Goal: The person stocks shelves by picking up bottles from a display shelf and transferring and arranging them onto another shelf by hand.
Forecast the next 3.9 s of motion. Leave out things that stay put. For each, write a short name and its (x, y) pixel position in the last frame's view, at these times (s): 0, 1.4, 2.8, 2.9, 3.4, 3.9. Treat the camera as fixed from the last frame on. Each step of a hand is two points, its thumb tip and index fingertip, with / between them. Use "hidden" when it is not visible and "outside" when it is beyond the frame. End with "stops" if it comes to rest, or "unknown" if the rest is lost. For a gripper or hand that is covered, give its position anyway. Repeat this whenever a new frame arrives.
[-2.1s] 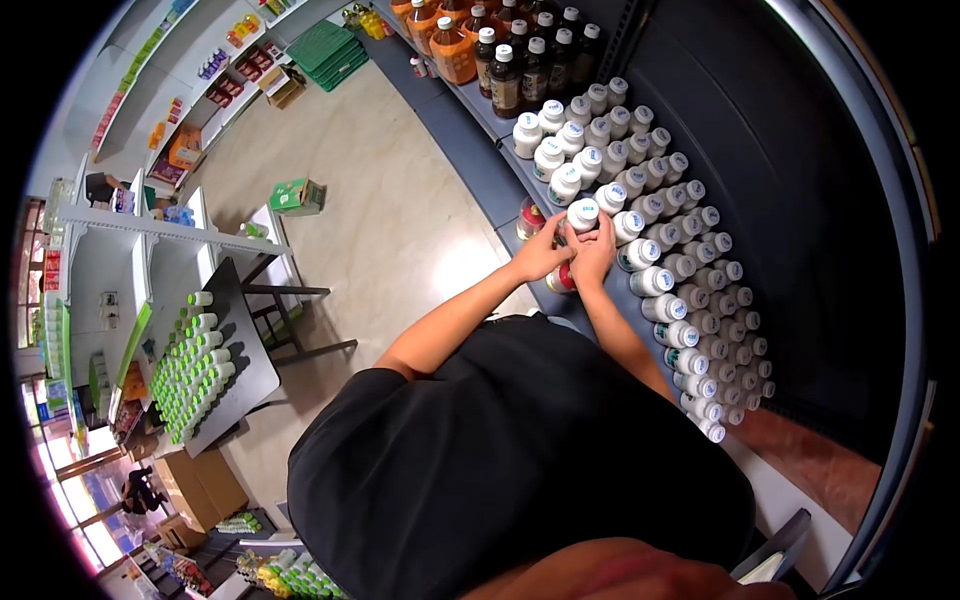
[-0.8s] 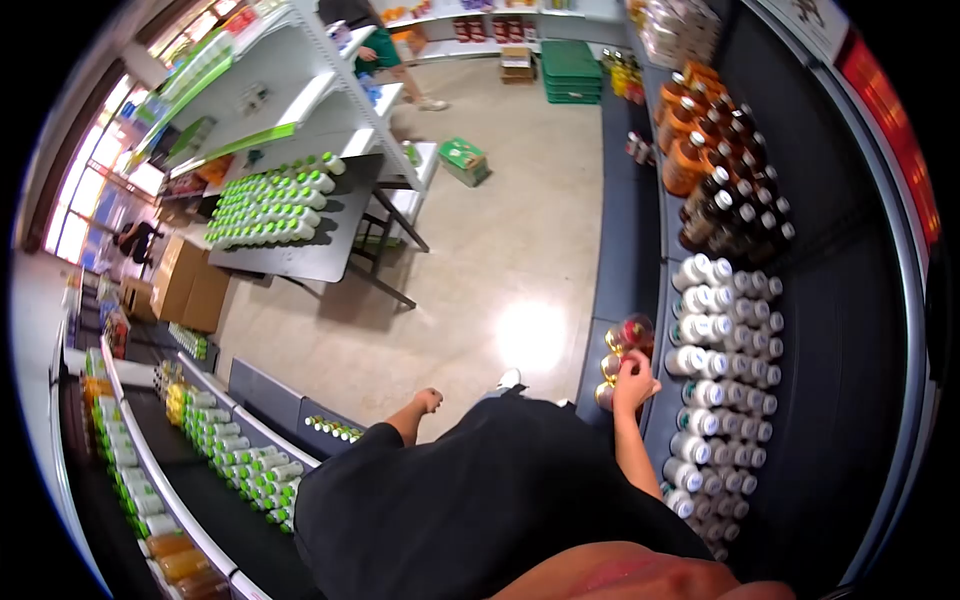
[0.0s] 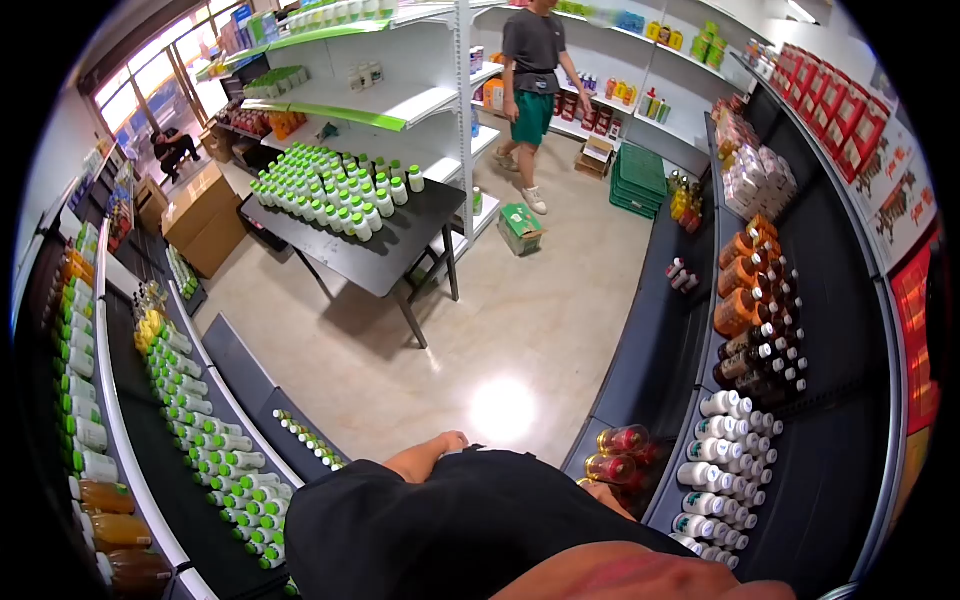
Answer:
left hand: (470, 444)/(467, 444) (322, 371)/(324, 371) (222, 303)/(225, 307) (219, 296)/(221, 300) (200, 280)/(202, 283) (224, 225)/(224, 230)
right hand: (584, 486)/(580, 491) (376, 286)/(385, 288) (282, 240)/(286, 244) (271, 237)/(274, 239) (262, 247)/(264, 249) (257, 229)/(255, 231)

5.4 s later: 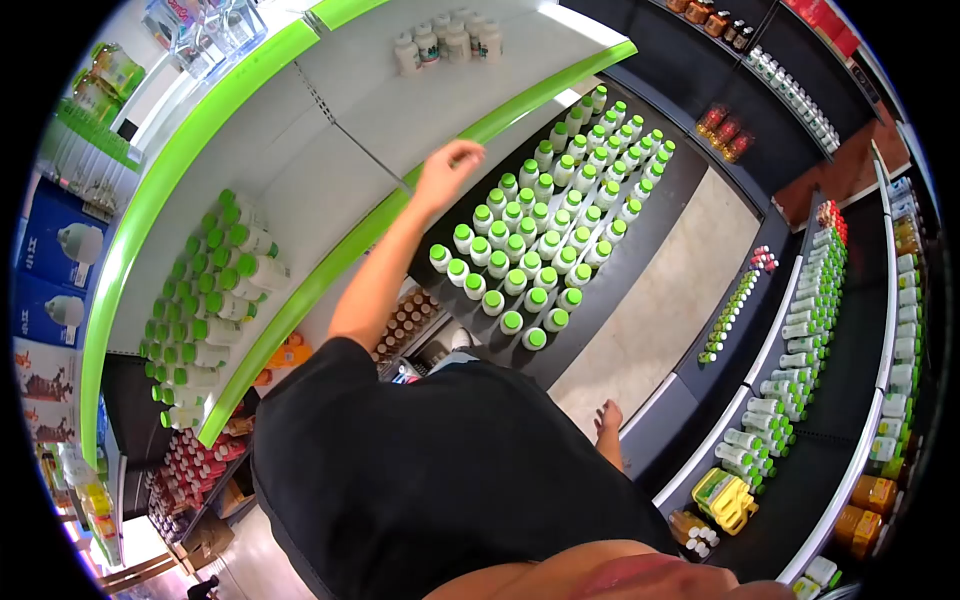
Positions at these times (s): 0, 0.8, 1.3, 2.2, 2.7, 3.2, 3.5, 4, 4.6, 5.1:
white plastic bottle with white cap: (406, 55) hidden hidden (429, 70) (431, 70) (420, 124) (493, 253) (619, 456) (689, 445) (758, 293)
left hand: (476, 157)/(480, 149) (402, 76)/(388, 67) (404, 72)/(387, 60) (434, 75)/(421, 62) (435, 80)/(427, 70) (416, 128)/(415, 105) (467, 269)/(476, 225) (603, 474)/(623, 443) (692, 446)/(707, 434) (762, 297)/(766, 278)
right hand: (607, 399)/(606, 398) (445, 91)/(451, 76) (399, 54)/(411, 34) (414, 62)/(436, 50) (413, 66)/(434, 54) (413, 124)/(430, 107) (509, 270)/(522, 253) (644, 473)/(638, 462) (712, 456)/(701, 438) (782, 292)/(766, 283)

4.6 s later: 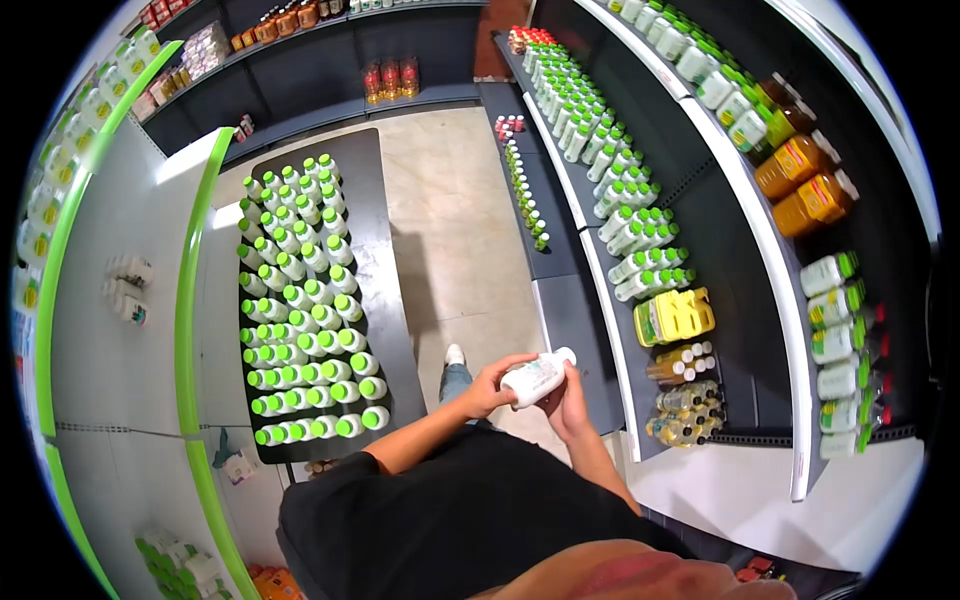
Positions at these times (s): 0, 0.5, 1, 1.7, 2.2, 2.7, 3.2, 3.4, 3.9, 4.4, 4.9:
white plastic bottle with white cap: (537, 378) (461, 189) (535, 126) (456, 41) (457, 28) (437, 4) (414, 4) outside outside stops
left hand: (519, 395)/(536, 356) (453, 197)/(450, 174) (528, 116)/(534, 105) (460, 35)/(452, 33) (458, 25)/(455, 26) (441, 1)/outside (416, 3)/(411, 1) outside stops
right hand: (570, 361)/(544, 357) (479, 162)/(459, 174) (543, 121)/(530, 128) (456, 34)/(457, 36) (457, 24)/(457, 23) outside (415, 0)/outside outside outside outside outside

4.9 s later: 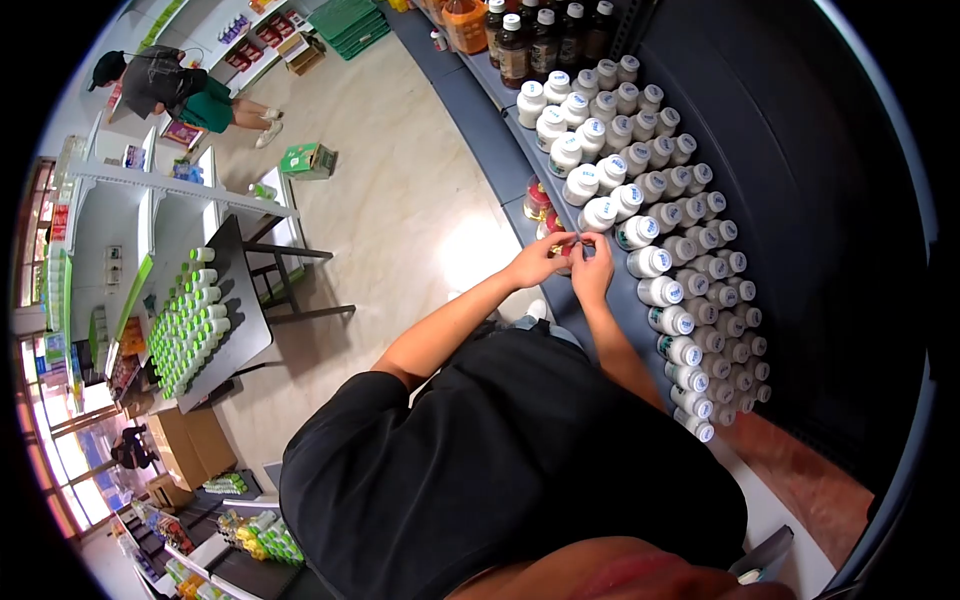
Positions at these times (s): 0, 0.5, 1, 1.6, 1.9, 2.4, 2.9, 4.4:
left hand: (568, 262)/(573, 233) (407, 343)/(405, 347) (394, 345)/(398, 344) (394, 392)/(398, 391) (345, 381)/(345, 378) (323, 371)/(325, 371) (316, 408)/(318, 406) (231, 456)/(235, 453)
right hand: (579, 244)/(584, 238) (524, 266)/(527, 269) (502, 278)/(508, 279) (359, 277)/(363, 276) (337, 277)/(343, 276) (354, 265)/(359, 266) (286, 310)/(292, 309) (263, 354)/(266, 352)

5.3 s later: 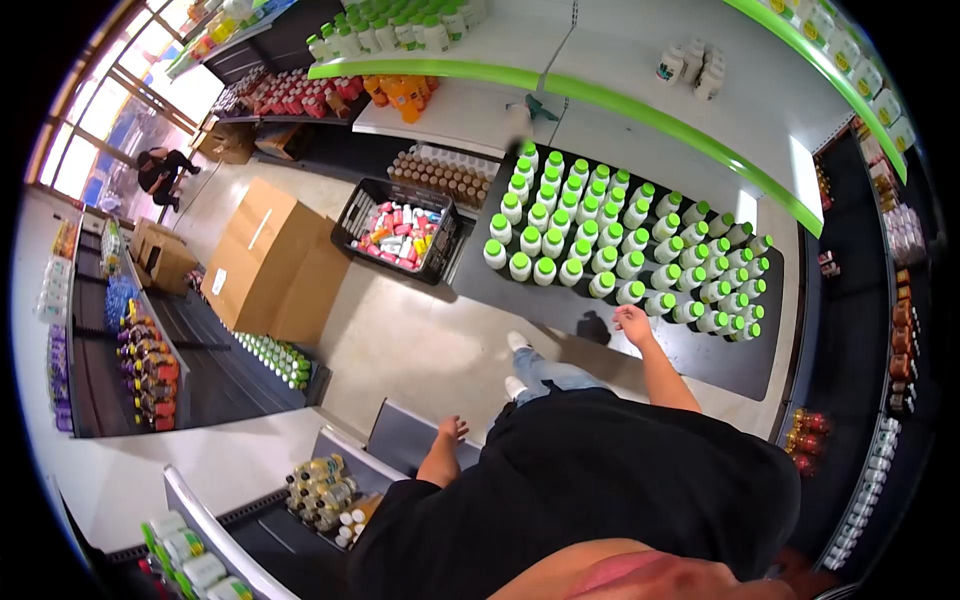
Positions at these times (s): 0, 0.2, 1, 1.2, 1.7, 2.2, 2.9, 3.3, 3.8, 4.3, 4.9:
white plastic bottle with white cap and teal label: (669, 66) (669, 66) (652, 53) (612, 50) (557, 95) (494, 154) (528, 446) (536, 471) (626, 439) (663, 436) (717, 487)
left hand: (458, 414)/(461, 414) (460, 389)/(461, 390) (418, 233)/(424, 234) (473, 146)/(479, 140) (568, 35)/(570, 33) (501, 135)/(503, 131) (518, 465)/(536, 469) (525, 482)/(545, 482) (628, 449)/(627, 436) (675, 439)/(660, 433) (724, 487)/(713, 475)
right hand: (614, 313)/(613, 310) (645, 237)/(642, 235) (638, 45)/(656, 38) (599, 42)/(619, 31) (551, 55)/(565, 46) (487, 162)/(499, 150) (513, 431)/(525, 439) (526, 463)/(536, 475) (614, 435)/(626, 437) (659, 434)/(662, 432) (721, 483)/(716, 482)

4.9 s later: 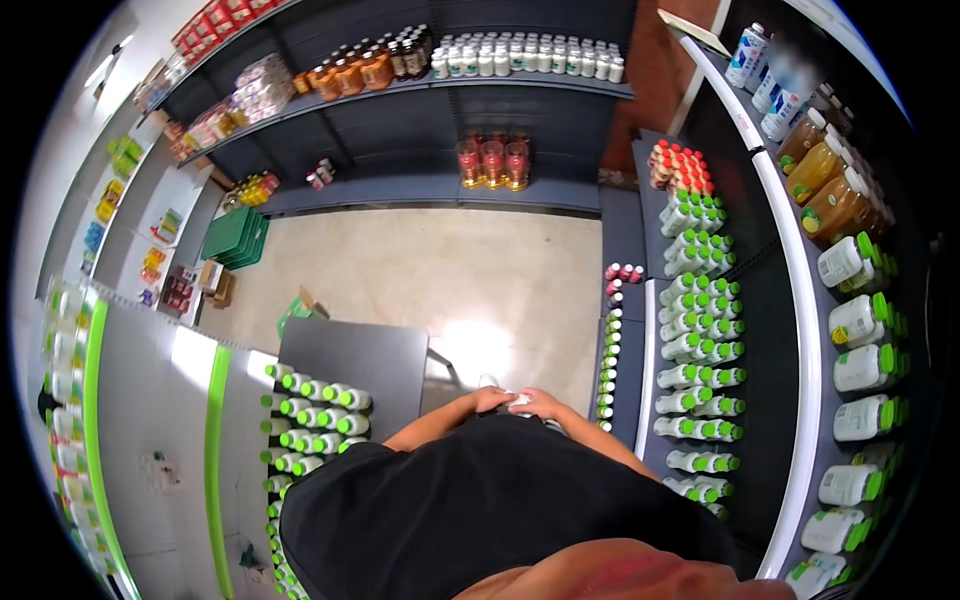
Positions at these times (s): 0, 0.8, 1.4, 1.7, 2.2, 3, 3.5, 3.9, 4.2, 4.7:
white plastic bottle with white cap and teal label: (519, 402) (570, 276) (550, 189) (537, 126) (524, 68) (516, 55) (516, 56) (516, 56) (516, 56) hidden
left hand: (517, 397)/(507, 407) (573, 267)/(566, 284) (548, 187)/(540, 200) (538, 126)/(532, 127) (528, 86)/(517, 77) (524, 71)/(510, 61) (517, 73)/(515, 70) (520, 97)/(516, 98) (513, 124)/(507, 127) (481, 165)/(474, 171)
right hand: (510, 411)/(516, 398) (565, 279)/(572, 275) (551, 195)/(549, 188) (538, 131)/(538, 125) (518, 70)/(524, 62) (517, 58)/(523, 48) (510, 12)/(510, 10) outside outside outside

